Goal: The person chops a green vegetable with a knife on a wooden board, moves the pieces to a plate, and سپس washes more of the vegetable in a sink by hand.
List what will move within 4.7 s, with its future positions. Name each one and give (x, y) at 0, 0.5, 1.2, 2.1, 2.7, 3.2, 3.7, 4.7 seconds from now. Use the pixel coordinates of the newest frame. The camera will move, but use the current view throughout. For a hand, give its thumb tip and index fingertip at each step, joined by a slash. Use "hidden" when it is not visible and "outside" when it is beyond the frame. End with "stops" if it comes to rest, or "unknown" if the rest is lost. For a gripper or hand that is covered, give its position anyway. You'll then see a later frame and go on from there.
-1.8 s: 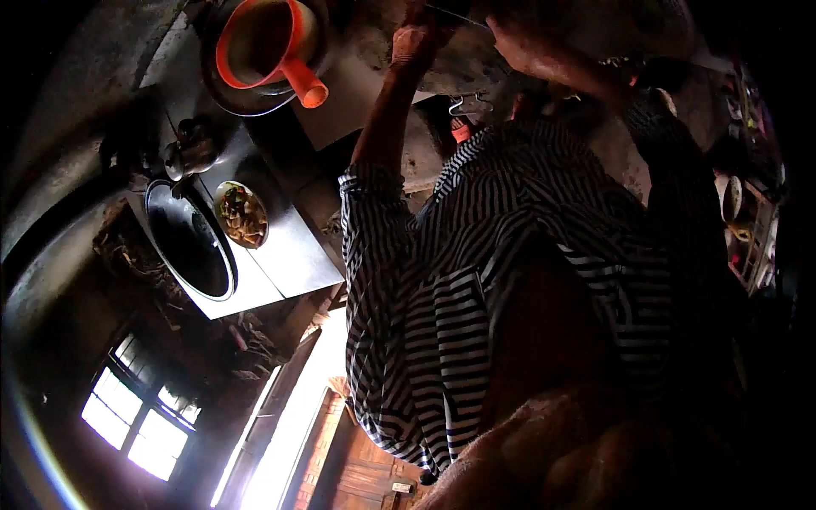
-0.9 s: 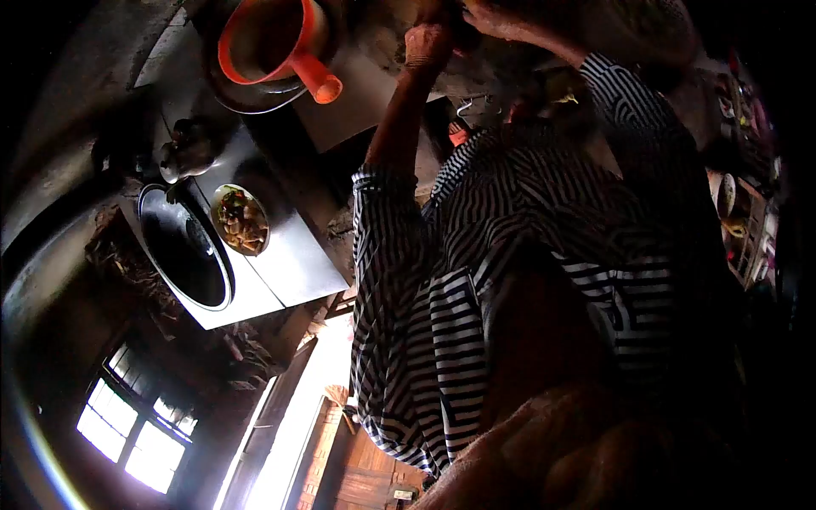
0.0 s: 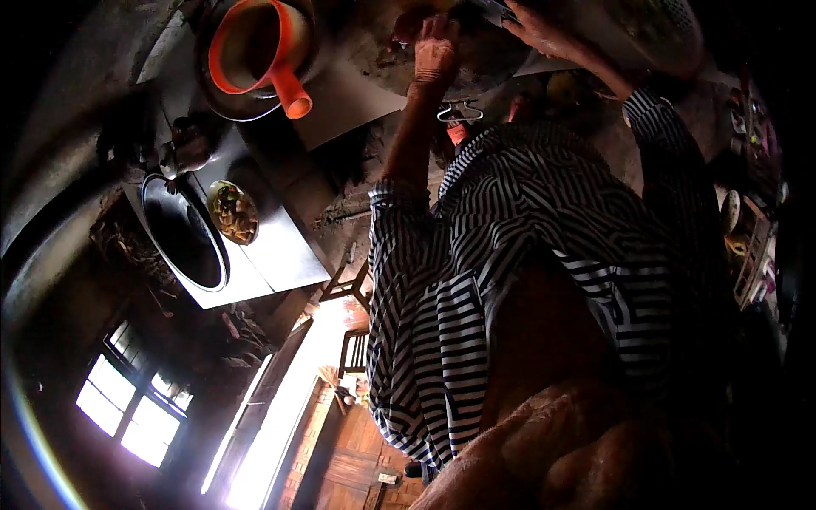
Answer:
steel cleaver knife: (496, 9) (501, 13) (485, 29) (445, 26) (436, 23) (441, 25) (424, 11) (465, 30)
dark reddish chunk of food: (411, 25) (418, 23) (371, 32) stops
left hand: (459, 39)/(458, 23) (447, 35)/(448, 16) (440, 36)/(443, 20) (442, 50)/(452, 32) (425, 51)/(438, 34) (422, 44)/(430, 27) (431, 33)/(433, 25) (432, 41)/(437, 26)
right hand: (516, 36)/(497, 16) (519, 33)/(514, 7) (518, 52)/(504, 32) (479, 38)/(457, 22) (473, 34)/(443, 26) (486, 43)/(455, 39) (456, 18)/(428, 17) (502, 59)/(476, 38)

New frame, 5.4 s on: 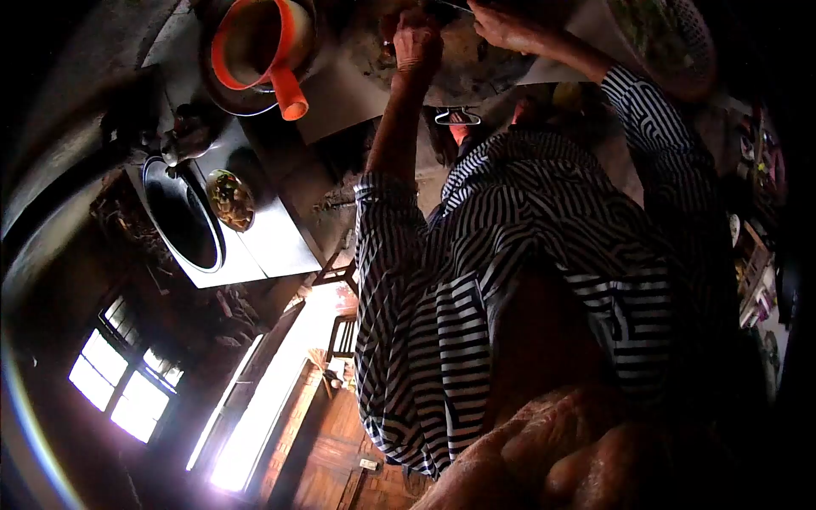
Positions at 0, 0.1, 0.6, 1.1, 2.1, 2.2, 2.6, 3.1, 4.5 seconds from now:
steel cleaver knife: (455, 8) (460, 9) (448, 2) outside (479, 4) (483, 2) (474, 13) (442, 2) outside
left hand: (425, 41)/(423, 37) (423, 37)/(421, 34) (437, 25)/(440, 18) (441, 29)/(442, 21) (430, 33)/(431, 19) (443, 29)/(444, 20) (436, 33)/(440, 21) (450, 35)/(456, 22) (445, 39)/(447, 28)
right hand: (478, 17)/(502, 13) (489, 19)/(516, 14) (469, 1)/outside (456, 9)/outside (487, 24)/outside (499, 28)/(486, 4) (537, 38)/(517, 18) (486, 19)/outside (480, 14)/outside

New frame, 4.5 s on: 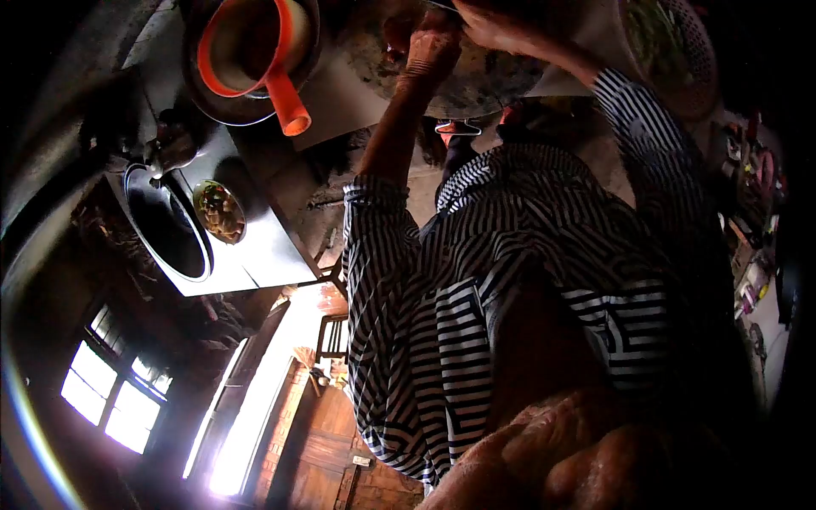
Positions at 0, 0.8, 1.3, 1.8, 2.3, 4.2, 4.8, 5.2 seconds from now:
steel cleaver knife: (442, 5) (518, 8) (521, 12) (501, 21) (490, 24) (479, 27) (448, 14) (461, 17)
left hand: (440, 48)/(442, 36) (471, 33)/(459, 14) (432, 16)/(426, 27) (417, 32)/(399, 24) (440, 36)/(433, 22) (442, 39)/(448, 19) (448, 58)/(453, 39) (456, 49)/(456, 36)
right hand: (482, 26)/(471, 9) (518, 20)/outside (524, 21)/outside (514, 48)/(503, 15) (539, 24)/(506, 25) (528, 58)/(505, 39) (467, 28)/(459, 16) (512, 39)/(494, 31)

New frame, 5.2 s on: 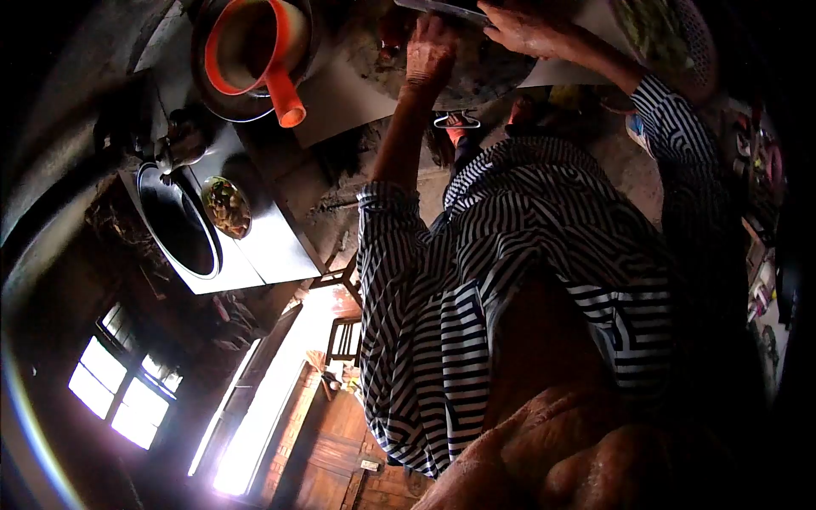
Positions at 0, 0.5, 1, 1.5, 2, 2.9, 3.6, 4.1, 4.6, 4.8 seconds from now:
steel cleaver knife: (451, 9) (423, 2) (448, 7) (457, 7) (450, 9) (455, 16) (457, 14) (441, 11) (458, 21) (433, 13)
left hand: (450, 41)/(450, 29) (450, 38)/(455, 27) (445, 38)/(451, 21) (434, 33)/(435, 23) (436, 43)/(435, 39) (422, 39)/(420, 28) (428, 35)/(427, 24) (431, 34)/(436, 16) (427, 33)/(429, 22) (427, 48)/(427, 43)
right hand: (504, 28)/(484, 21) (467, 18)/outside (492, 27)/(494, 16) (485, 22)/outside (468, 23)/(463, 2) (493, 36)/(475, 18) (481, 29)/(476, 10) (454, 14)/outside (471, 38)/(462, 12) (448, 21)/outside

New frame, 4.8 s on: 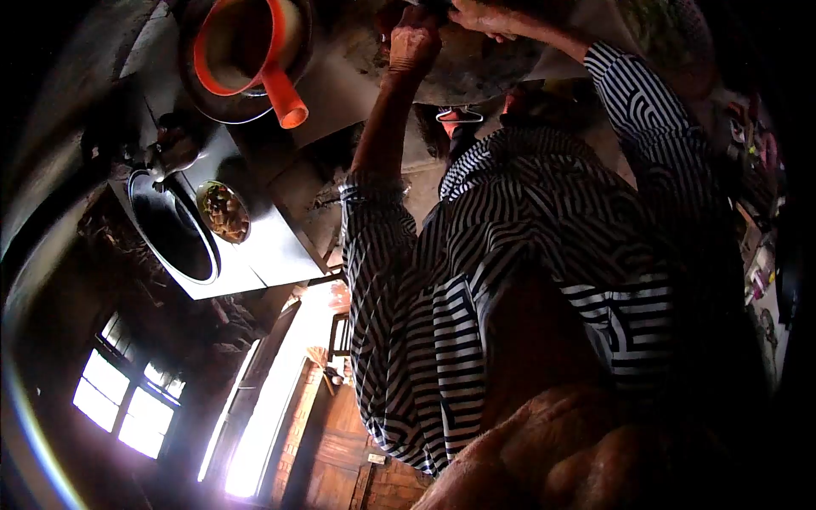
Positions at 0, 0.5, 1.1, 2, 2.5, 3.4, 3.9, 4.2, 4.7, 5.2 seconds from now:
steel cleaver knife: (431, 6) (456, 14) (448, 15) hidden hidden (458, 9) (460, 12) (462, 11) (475, 7) (446, 12)
dark reddish chunk of food: (386, 20) (386, 20) (386, 20) (386, 20) (386, 20) (386, 20) (382, 35) (379, 28) (411, 31) (419, 26)
left hand: (425, 42)/(425, 36) (423, 40)/(418, 42) (419, 37)/(415, 33) (433, 33)/(432, 11) (427, 39)/(429, 28) (455, 75)/(453, 61) (380, 53)/(372, 44) (379, 34)/(371, 24) (387, 41)/(376, 30) (415, 34)/(409, 18)
right hand: (446, 14)/outside (474, 33)/(473, 10) (462, 38)/(459, 12) (452, 12)/outside (445, 44)/(414, 38) (465, 9)/outside (471, 24)/outside (473, 28)/(472, 1) (480, 18)/outside (493, 27)/(471, 16)

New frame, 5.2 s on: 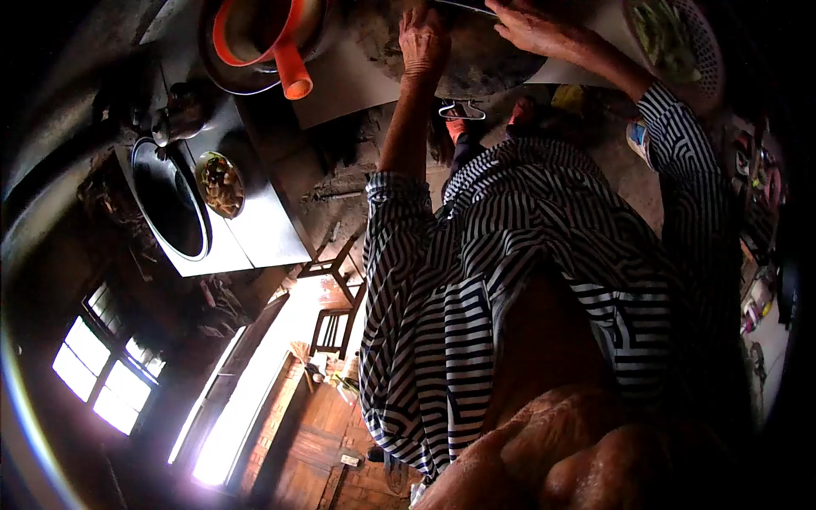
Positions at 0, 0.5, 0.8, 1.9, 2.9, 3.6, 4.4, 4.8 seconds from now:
steel cleaver knife: (468, 8) (457, 4) outside (477, 30) (465, 5) outside outside (441, 3)
left hand: (435, 29)/(432, 13) (436, 26)/(433, 6) (435, 35)/(437, 23) (414, 23)/(412, 13) (406, 4)/outside (431, 22)/(424, 1) (433, 34)/(431, 25) (428, 20)/(429, 7)
right hand: (512, 27)/(492, 14) (505, 6)/(518, 8) (462, 12)/(464, 3) (496, 52)/(500, 44) (510, 15)/(485, 4) (503, 16)/outside (464, 21)/(445, 8) (470, 21)/outside

